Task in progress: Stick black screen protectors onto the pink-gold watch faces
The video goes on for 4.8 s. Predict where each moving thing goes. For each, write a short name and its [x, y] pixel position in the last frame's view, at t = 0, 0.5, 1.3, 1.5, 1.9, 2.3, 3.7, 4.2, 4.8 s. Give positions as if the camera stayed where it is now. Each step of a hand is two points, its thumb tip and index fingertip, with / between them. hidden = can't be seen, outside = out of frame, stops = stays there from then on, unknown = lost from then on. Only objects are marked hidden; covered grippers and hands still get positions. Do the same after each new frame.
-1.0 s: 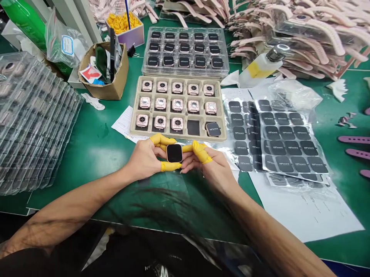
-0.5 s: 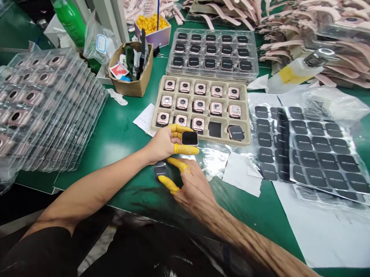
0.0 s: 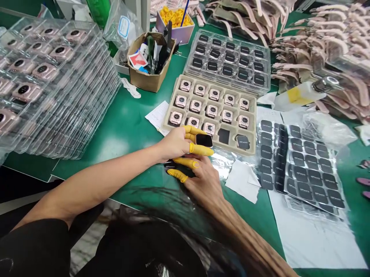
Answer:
pink-gold watch face: [204, 141] [202, 137] [205, 157] [205, 157] [204, 157] [204, 157] [227, 135] stops
pink-gold watch face: [209, 129] [209, 129] [209, 129] [209, 129] [209, 129] [209, 129] [207, 125] [199, 159] [203, 150]
black screen protector: [170, 167] [169, 172] [210, 156] [210, 156] [207, 157] [206, 157] [227, 134] stops
left hand: [215, 157]/[204, 137] [213, 154]/[204, 134] [206, 167]/[209, 149] [205, 168]/[209, 150] [205, 168]/[209, 150] [204, 168]/[208, 150] [207, 122]/[203, 126] [223, 185]/[212, 170] [215, 166]/[209, 143]
right hand: [172, 169]/[173, 161] [183, 171]/[173, 174] [215, 157]/[218, 151] [214, 156]/[218, 151] [213, 154]/[216, 151] [214, 154]/[217, 151] [188, 176]/[185, 163] [220, 168]/[209, 169] [217, 157]/[225, 156]

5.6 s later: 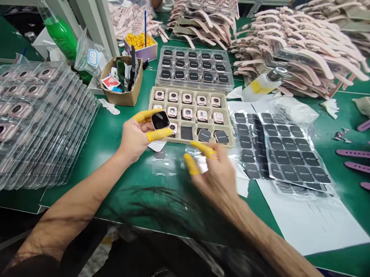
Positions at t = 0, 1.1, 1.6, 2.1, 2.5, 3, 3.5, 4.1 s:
pink-gold watch face: [160, 120] [154, 120] [184, 153] [187, 154] [185, 155] [186, 154] [185, 153] [185, 150]
black screen protector: [160, 155] [154, 168] [192, 155] [187, 154] [185, 157] [185, 156] [184, 155] [183, 152]
left hand: [174, 133]/[163, 114] [169, 130]/[158, 112] [189, 168]/[186, 146] [188, 169]/[185, 151] [188, 170]/[186, 151] [188, 168]/[187, 150] [187, 168]/[185, 150] [188, 170]/[186, 145]
right hand: [187, 154]/[188, 141] [165, 174]/[155, 172] [194, 154]/[198, 149] [187, 155]/[193, 149] [185, 156]/[192, 151] [185, 155]/[191, 151] [197, 149]/[204, 136] [185, 168]/[180, 150]

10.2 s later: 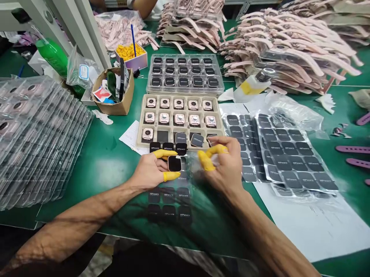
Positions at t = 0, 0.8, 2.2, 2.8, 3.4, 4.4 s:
pink-gold watch face: [174, 164] [175, 162] [179, 173] [179, 174] [164, 133] [162, 137]
black screen protector: [184, 215] [184, 215] [180, 173] [179, 174] [164, 132] [162, 136]
left hand: [181, 176]/[176, 156] [180, 176]/[177, 154] [184, 186]/[181, 165] [182, 185]/[180, 164] [165, 146]/[165, 126] [159, 133]/[158, 129]
right hand: [195, 152]/[199, 158] [195, 208]/[194, 195] [178, 171]/[181, 165] [176, 171]/[182, 166] [171, 186]/[167, 180] [179, 177]/[175, 173]

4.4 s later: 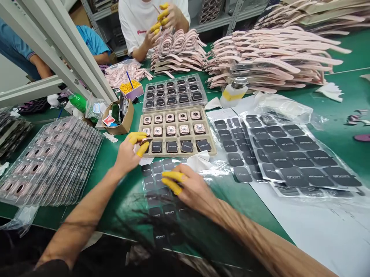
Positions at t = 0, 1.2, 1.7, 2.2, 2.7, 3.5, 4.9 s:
pink-gold watch face: [143, 142] [169, 165] [170, 168] [170, 166] [172, 168] [172, 169] [173, 171]
black screen protector: hidden [175, 233] [175, 233] [175, 233] [175, 233] hidden [174, 171]
clear sheet of black screen protectors: [165, 199] [165, 199] [165, 199] [165, 199] [165, 199] [157, 202] [161, 197]
white wiping cloth: [199, 162] [199, 162] [199, 162] [170, 159] [188, 158] stops
left hand: [150, 145]/[151, 141] [174, 177]/[169, 160] [174, 180]/[171, 162] [175, 180]/[172, 165] [176, 178]/[172, 161] [174, 181]/[173, 164] [174, 183]/[175, 167]
right hand: [168, 179]/[164, 176] [191, 177]/[197, 178] [187, 167]/[188, 167] [172, 166]/[169, 166] [186, 232]/[177, 217] [191, 222]/[196, 226] [169, 171]/[179, 167]

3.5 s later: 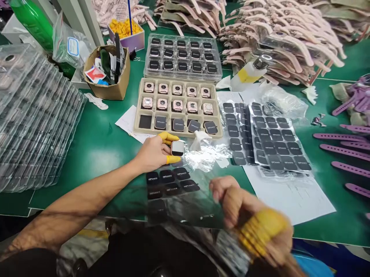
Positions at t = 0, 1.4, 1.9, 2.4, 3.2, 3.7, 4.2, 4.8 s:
pink-gold watch face: [177, 148] [180, 151] [145, 119] stops
pink-gold watch face: [147, 103] [147, 103] [147, 103] [159, 116] [192, 153] [177, 140] [178, 146] [177, 142]
black screen protector: hidden [180, 151] [146, 118] stops
clear sheet of black screen protectors: [171, 185] [168, 178] stops
white wiping cloth: [201, 140] [201, 140] [201, 140] [201, 140] [201, 140] [194, 140] [189, 149] [200, 137]
left hand: [180, 161]/[178, 143] [179, 163]/[180, 146] [152, 132]/[147, 113] unknown
right hand: [216, 206]/[217, 208] [179, 150]/[185, 146] [170, 165]/[167, 158] [171, 164]/[168, 158] [197, 160]/[197, 156] [198, 141]/[203, 136] [182, 145]/[182, 144] [192, 151]/[190, 142]

